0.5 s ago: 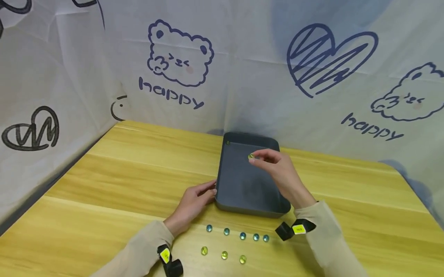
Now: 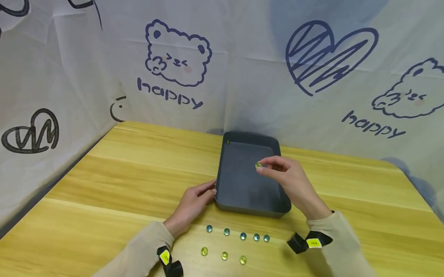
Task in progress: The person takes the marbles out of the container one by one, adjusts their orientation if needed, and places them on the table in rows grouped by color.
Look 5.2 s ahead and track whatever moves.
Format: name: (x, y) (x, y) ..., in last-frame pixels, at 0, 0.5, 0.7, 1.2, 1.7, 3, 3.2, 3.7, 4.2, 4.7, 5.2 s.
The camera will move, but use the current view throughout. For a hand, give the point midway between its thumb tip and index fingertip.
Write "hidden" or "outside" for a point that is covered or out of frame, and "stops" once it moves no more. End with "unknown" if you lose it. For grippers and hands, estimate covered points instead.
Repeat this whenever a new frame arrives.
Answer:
yellow-green glass marble: (258, 165) (261, 178) (263, 187) (267, 221) (266, 255) (260, 262) stops
right hand: (254, 165) (257, 178) (258, 188) (263, 220) (263, 246) (255, 256) (254, 258) (254, 259) (254, 257) stops

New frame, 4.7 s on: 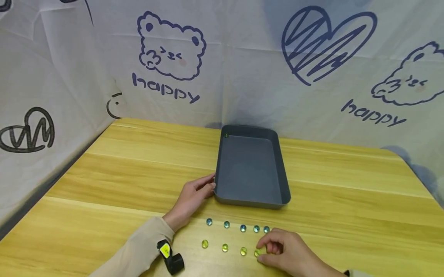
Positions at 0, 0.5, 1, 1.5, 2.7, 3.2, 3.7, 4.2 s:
right hand: (253, 248) (253, 246) (252, 244) (260, 233) (267, 166) (264, 161) (260, 145) (240, 128)

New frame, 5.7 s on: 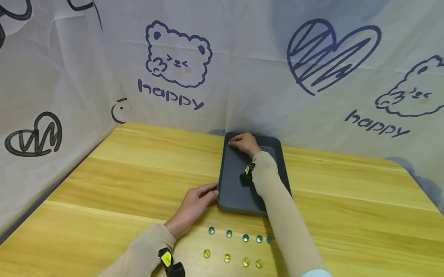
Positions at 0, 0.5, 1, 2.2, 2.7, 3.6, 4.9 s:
yellow-green glass marble: hidden (226, 147) (226, 147) (230, 140) (232, 138) (232, 145) (246, 177)
right hand: (228, 143) (225, 145) (225, 145) (228, 140) (230, 137) (230, 144) (241, 176)

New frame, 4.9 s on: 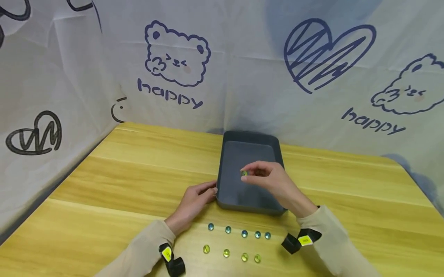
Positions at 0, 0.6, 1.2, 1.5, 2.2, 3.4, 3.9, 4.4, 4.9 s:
yellow-green glass marble: (244, 174) (249, 197) (257, 221) (262, 231) (274, 242) (272, 256) stops
right hand: (239, 174) (243, 195) (252, 216) (256, 226) (268, 236) (266, 251) stops

